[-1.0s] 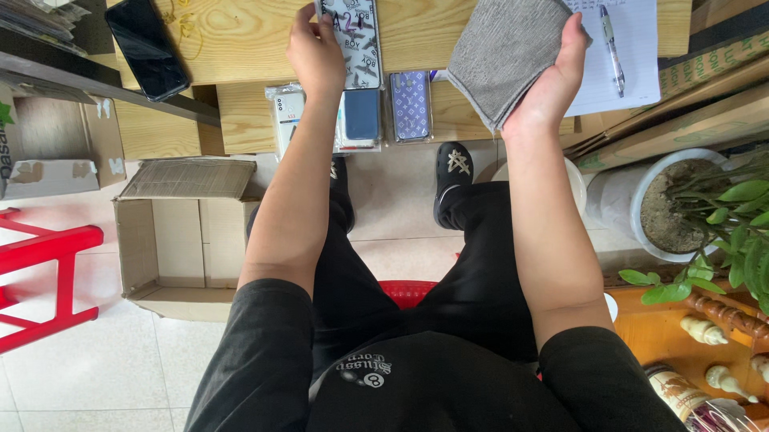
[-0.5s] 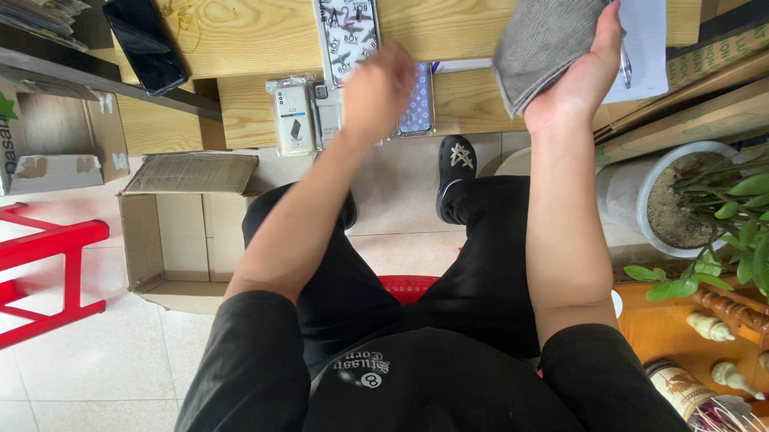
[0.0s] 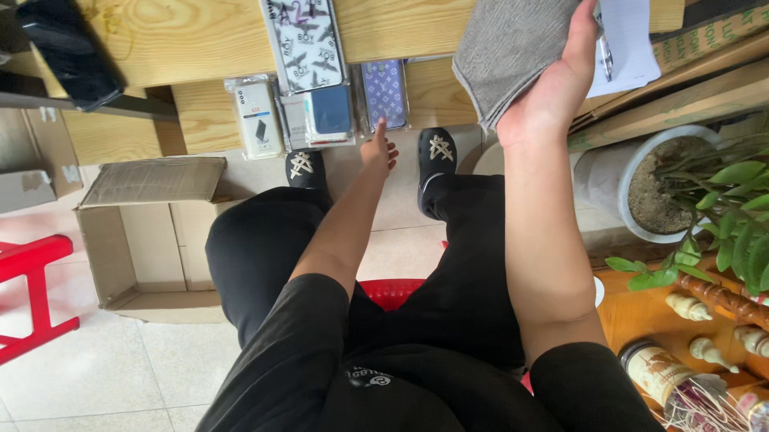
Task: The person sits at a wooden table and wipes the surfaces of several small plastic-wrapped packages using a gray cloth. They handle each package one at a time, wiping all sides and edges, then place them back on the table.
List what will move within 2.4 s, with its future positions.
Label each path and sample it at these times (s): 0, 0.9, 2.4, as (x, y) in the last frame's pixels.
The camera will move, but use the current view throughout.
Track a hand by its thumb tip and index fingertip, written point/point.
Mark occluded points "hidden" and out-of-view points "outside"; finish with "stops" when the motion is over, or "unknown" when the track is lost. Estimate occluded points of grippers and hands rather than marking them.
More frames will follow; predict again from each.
gray cloth: (511, 54) (527, 75) (379, 301)
purple patterned phone case in plastic wrap: (383, 94) (429, 152) (369, 333)
left hand: (384, 118)/(391, 142) (427, 195)/(411, 188) (361, 319)/(367, 248)
right hand: (592, 11)/outside (596, 73)/(570, 42) (348, 374)/(337, 318)

